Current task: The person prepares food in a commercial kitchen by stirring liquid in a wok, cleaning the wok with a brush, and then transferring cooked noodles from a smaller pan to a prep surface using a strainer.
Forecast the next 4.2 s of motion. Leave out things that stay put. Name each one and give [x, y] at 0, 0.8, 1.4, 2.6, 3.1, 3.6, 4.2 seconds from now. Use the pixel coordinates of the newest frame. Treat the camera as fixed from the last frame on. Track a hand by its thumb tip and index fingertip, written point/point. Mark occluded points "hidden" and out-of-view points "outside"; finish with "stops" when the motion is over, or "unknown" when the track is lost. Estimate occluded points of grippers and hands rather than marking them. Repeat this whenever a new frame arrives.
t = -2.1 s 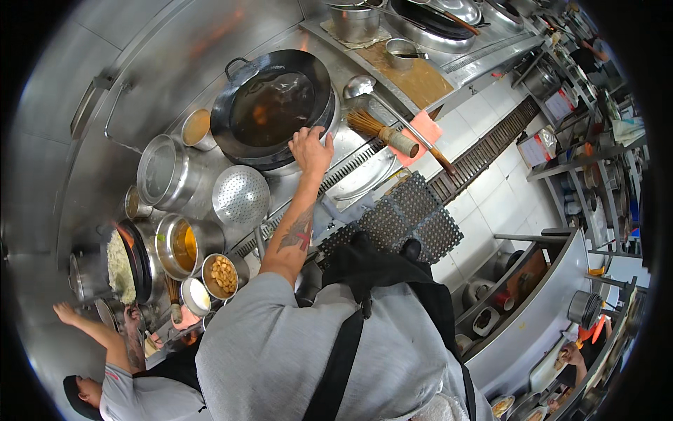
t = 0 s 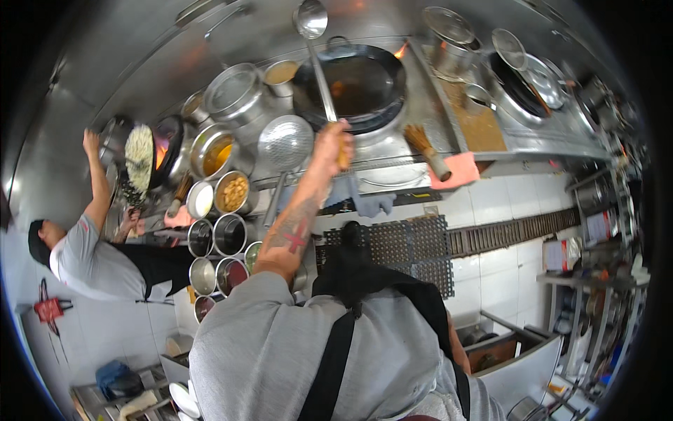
long steel ladle with wooden handle: [321, 80] [236, 84] [265, 46] [308, 33] [391, 34] [459, 153] [456, 160]
left hand: [345, 125]/[346, 129] [228, 81]/[232, 77] [268, 60]/[266, 63] [301, 26]/[308, 35] [393, 34]/[393, 34] [476, 189]/[479, 185] [463, 192]/[460, 191]
right hand: [428, 308]/[425, 309] [428, 271]/[428, 272] [430, 286]/[427, 286] [414, 309]/[413, 308] [414, 319]/[413, 317] [433, 344]/[434, 341] [415, 348]/[416, 347]

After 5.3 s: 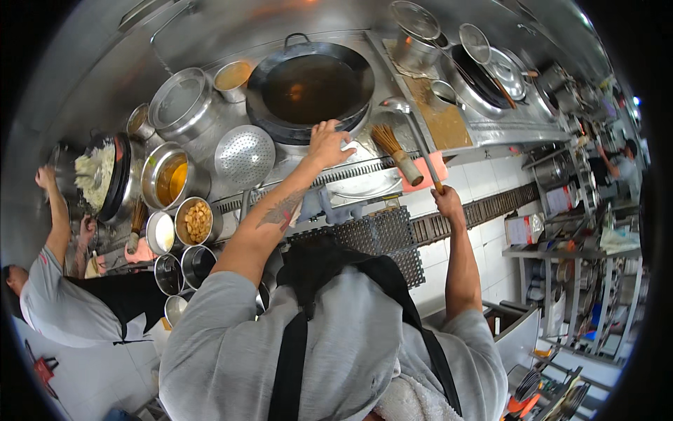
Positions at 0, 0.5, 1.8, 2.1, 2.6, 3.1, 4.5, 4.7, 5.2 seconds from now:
long steel ladle with wooden handle: [420, 141] [413, 103] [337, 88] [359, 106] [394, 116] [348, 108] [381, 116] [392, 124] [345, 111]
left hand: [353, 151]/[347, 141] [359, 141]/[350, 135] [354, 152]/[337, 117] [354, 157]/[335, 121] [354, 158]/[334, 121] [356, 159]/[335, 122] [343, 148]/[338, 137] [344, 147]/[333, 129] [343, 134]/[337, 133]
right hand: [433, 191]/[437, 195] [446, 173]/[447, 165] [369, 118]/[366, 107] [396, 142]/[390, 128] [445, 159]/[438, 142] [398, 137]/[392, 124] [424, 161]/[420, 145] [443, 171]/[438, 153] [394, 141]/[389, 128]

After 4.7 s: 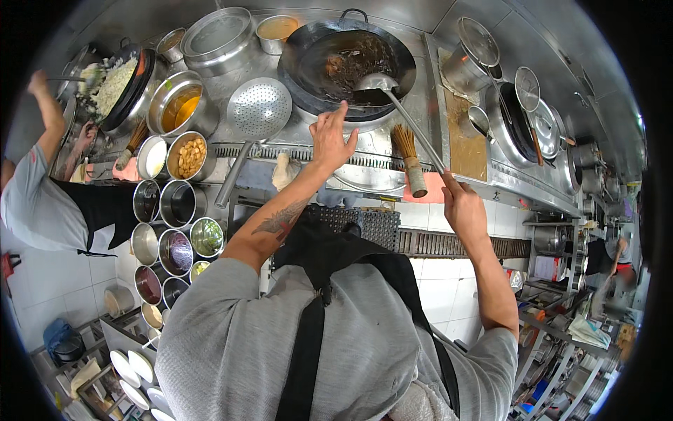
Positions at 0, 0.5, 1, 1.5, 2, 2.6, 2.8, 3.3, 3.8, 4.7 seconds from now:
long steel ladle with wooden handle: [412, 125] [369, 96] [366, 57] [395, 95] [410, 122] [363, 64] [369, 59] [395, 98] [413, 128] [366, 62]
left hand: [356, 131]/[351, 110] [359, 119]/[354, 116] [361, 121]/[354, 117] [359, 123]/[349, 118] [358, 132]/[349, 132] [359, 134]/[349, 132] [359, 135]/[350, 132] [357, 134]/[348, 132] [358, 138]/[345, 139] [368, 140]/[349, 128]
right hand: [447, 190]/[448, 171] [407, 143]/[408, 128] [393, 94]/[396, 91] [425, 143]/[423, 130] [453, 177]/[450, 158] [389, 96]/[391, 91] [390, 90]/[393, 84] [419, 146]/[422, 140] [454, 193]/[456, 180] [391, 97]/[392, 93]

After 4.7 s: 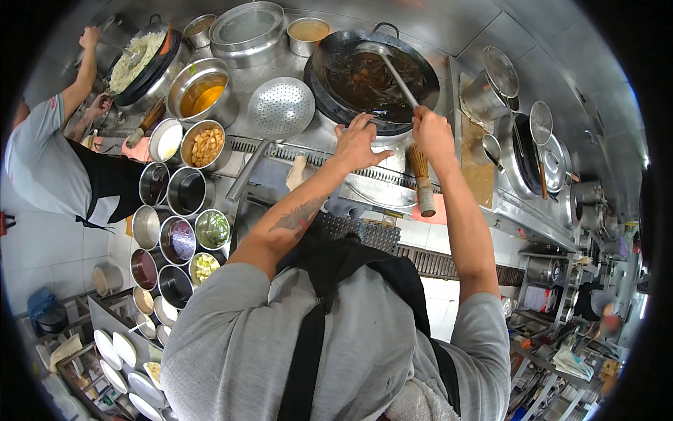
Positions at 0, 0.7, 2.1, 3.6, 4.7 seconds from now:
long steel ladle with wooden handle: [399, 80] [424, 123] [400, 74] [455, 195] [446, 252]
left hand: [388, 156]/[371, 142] [385, 151]/[367, 108] [386, 154]/[370, 126] [384, 123]/[378, 122] [410, 292]/[416, 290]
right hand: [417, 118]/[418, 114] [439, 175]/[440, 163] [419, 115]/[420, 107] [433, 244]/[441, 238] [391, 387]/[390, 385]

